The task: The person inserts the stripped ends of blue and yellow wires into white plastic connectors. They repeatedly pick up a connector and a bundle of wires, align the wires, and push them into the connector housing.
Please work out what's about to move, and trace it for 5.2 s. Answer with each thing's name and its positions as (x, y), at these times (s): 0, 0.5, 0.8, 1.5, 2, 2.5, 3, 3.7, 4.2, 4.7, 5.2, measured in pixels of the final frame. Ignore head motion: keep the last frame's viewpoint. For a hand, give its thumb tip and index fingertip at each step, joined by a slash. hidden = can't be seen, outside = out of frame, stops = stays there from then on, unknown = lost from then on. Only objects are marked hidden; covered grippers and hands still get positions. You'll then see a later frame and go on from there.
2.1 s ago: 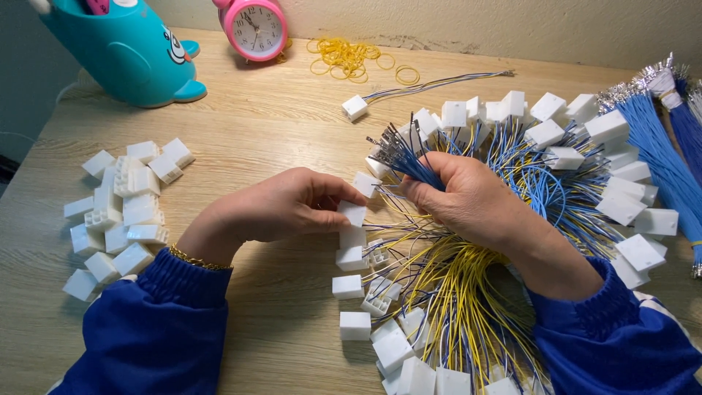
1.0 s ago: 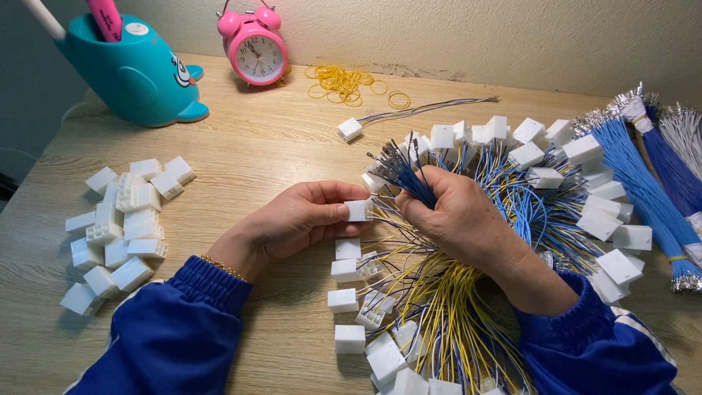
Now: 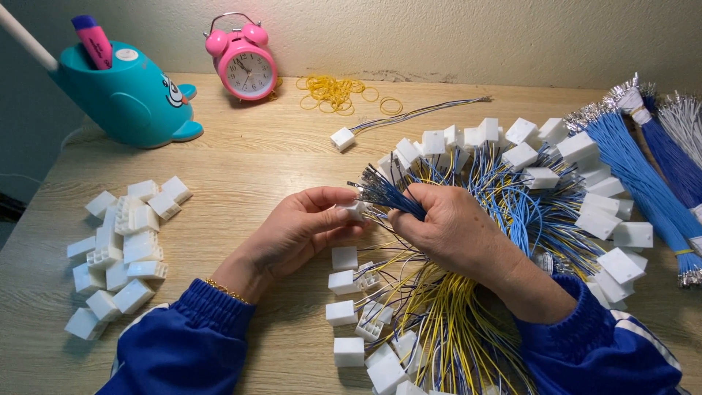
bundle of blue wires with metal terminals: (395, 196) (395, 194) (397, 193) (390, 197) (392, 183) (389, 184) (390, 190) (391, 186) (396, 186) stops
left hand: (348, 214)/(357, 199) (351, 218)/(356, 199) (352, 219)/(356, 196) (358, 225)/(364, 201) (361, 214)/(366, 187) (361, 203)/(359, 177) (361, 202)/(364, 195) (361, 203)/(364, 187) (358, 200)/(365, 197) (357, 197)/(364, 199) (361, 199)/(363, 210)
right hand: (393, 209)/(403, 224) (394, 209)/(402, 221) (393, 208)/(402, 220) (389, 212)/(397, 224) (388, 198)/(395, 217) (381, 204)/(390, 215) (380, 210)/(390, 217) (386, 202)/(395, 219) (385, 204)/(391, 209) stops

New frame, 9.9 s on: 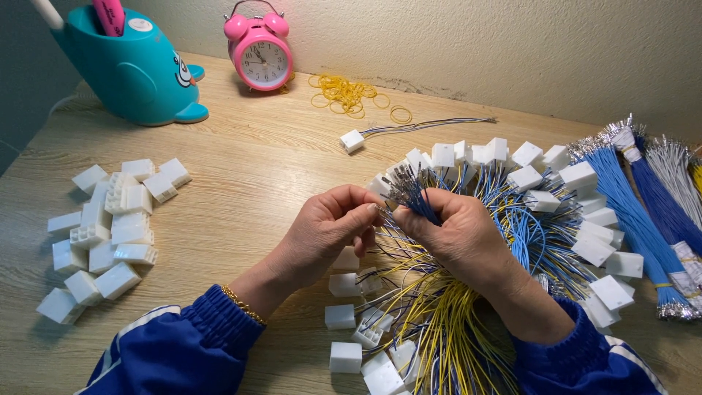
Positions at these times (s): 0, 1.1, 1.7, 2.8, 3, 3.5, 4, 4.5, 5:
bundle of blue wires with metal terminals: (414, 197) (413, 192) (422, 192) (414, 197) (416, 199) (414, 203) (398, 216) (393, 217) (404, 207)
white plastic connector: (347, 259) (347, 259) (347, 259) (347, 259) (347, 259) (352, 257) (349, 258) (351, 236) (361, 228)
left hand: (377, 207)/(384, 205) (381, 205)/(386, 206) (377, 200)/(378, 201) (363, 199)/(369, 191) (351, 189)/(355, 187) (352, 261)/(346, 249) (353, 266)/(356, 252) (353, 250)/(363, 227) (361, 238)/(373, 219)
right hand: (401, 213)/(403, 224) (398, 207)/(400, 223) (394, 212)/(406, 215) (391, 212)/(395, 217) (395, 216)/(398, 219) (397, 219)/(397, 224) (386, 222)/(388, 235) (384, 226)/(387, 239) (397, 228)/(403, 232)

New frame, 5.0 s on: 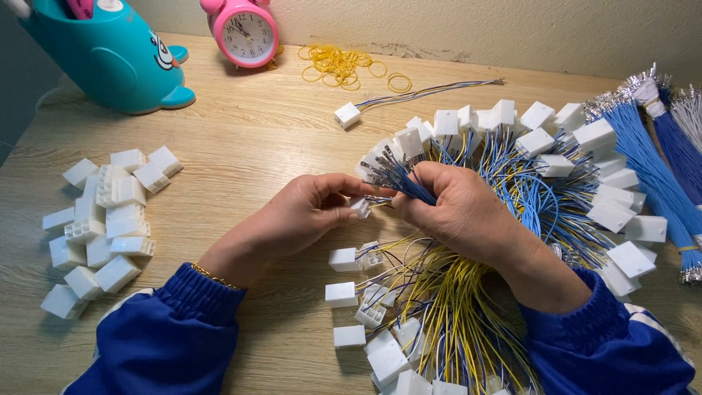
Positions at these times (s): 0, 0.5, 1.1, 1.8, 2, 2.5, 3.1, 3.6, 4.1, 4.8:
bundle of blue wires with metal terminals: (404, 182) (414, 171) (430, 160) (431, 163) (420, 173) (422, 170) (408, 190) (404, 195) (401, 196) (392, 196)
white plastic connector: (361, 203) (361, 203) (361, 203) (370, 190) (368, 186) (370, 186) (366, 177) (366, 177) (366, 177) hidden
left hand: (361, 218)/(372, 197) (362, 222)/(356, 197) (358, 224)/(367, 172) (365, 197)/(368, 176) (364, 201)/(366, 174) (373, 202)/(373, 173) (361, 223)/(363, 158) (359, 220)/(370, 161) (358, 221)/(368, 160) (360, 218)/(363, 151)
right hand: (397, 205)/(404, 209) (403, 195)/(400, 198) (410, 181)/(410, 185) (413, 183)/(415, 185) (409, 196)/(409, 197) (412, 193)/(411, 194) (407, 210)/(407, 210) (404, 212)/(408, 214) (404, 209)/(405, 211) (398, 203)/(399, 207)

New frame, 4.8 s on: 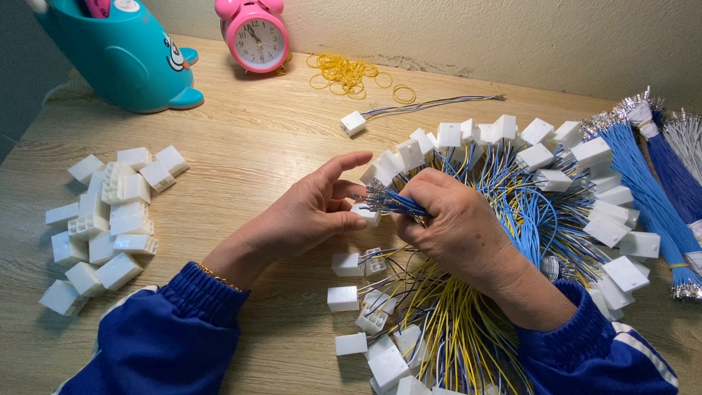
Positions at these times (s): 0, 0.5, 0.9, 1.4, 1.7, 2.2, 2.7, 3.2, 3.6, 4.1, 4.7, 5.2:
bundle of blue wires with metal terminals: (396, 203) (396, 200) (397, 201) (401, 190) (405, 166) (377, 164) (402, 195) (434, 190) (429, 184) stops
ring of yellow and blue wires with white connectors: (484, 263) (484, 263) (484, 263) (484, 263) (484, 263) (443, 263) (466, 268) (471, 253) stops
white plastic connector: (366, 215) (367, 214) (369, 214) (371, 202) (355, 196) hidden hidden hidden hidden hidden hidden hidden
left hand: (364, 223)/(368, 158) (370, 218)/(381, 158) (374, 218)/(384, 154) (380, 216)/(384, 156) (367, 210)/(371, 191) (366, 184)/(374, 178) (382, 175)/(374, 169) (369, 193)/(384, 188) (361, 207)/(379, 216) (366, 223)/(375, 216) (368, 204)/(375, 202) (359, 224)/(369, 210)
right hand: (401, 210)/(403, 214) (399, 210)/(404, 215) (400, 212)/(405, 215) (392, 200)/(395, 203) (387, 173)/(397, 183) (354, 175)/(366, 182) (367, 158)/(370, 184) (398, 145)/(404, 167) (393, 162)/(401, 177) stops

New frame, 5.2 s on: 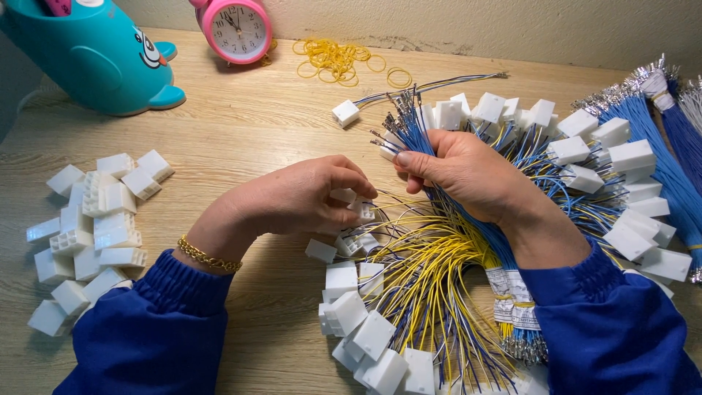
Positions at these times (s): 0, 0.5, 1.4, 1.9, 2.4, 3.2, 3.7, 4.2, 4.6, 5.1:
bundle of blue wires with metal terminals: (433, 173) (432, 174) (434, 181) (417, 172) (421, 172) (432, 171) (432, 169) (427, 161) (420, 151) (409, 152)
white plastic connector: (364, 211) (366, 210) (364, 224) (348, 178) (358, 171) (360, 170) (361, 170) (361, 171) (364, 168) (373, 171)
left hand: (361, 220)/(370, 203) (368, 219)/(363, 205) (368, 238)/(370, 218) (357, 182)/(372, 153) (372, 164)/(376, 163) (372, 165)/(373, 166) (359, 167)/(375, 158) (356, 166)/(374, 149) (361, 163)/(372, 150) (372, 163)/(379, 155)
right hand: (394, 152)/(401, 165) (393, 153)/(398, 165) (395, 163)/(398, 166) (382, 176)/(395, 188) (387, 165)/(401, 179) (396, 144)/(402, 159) (392, 161)/(402, 162) (392, 176)/(397, 172) (399, 172)/(397, 168) (389, 172)/(395, 171)

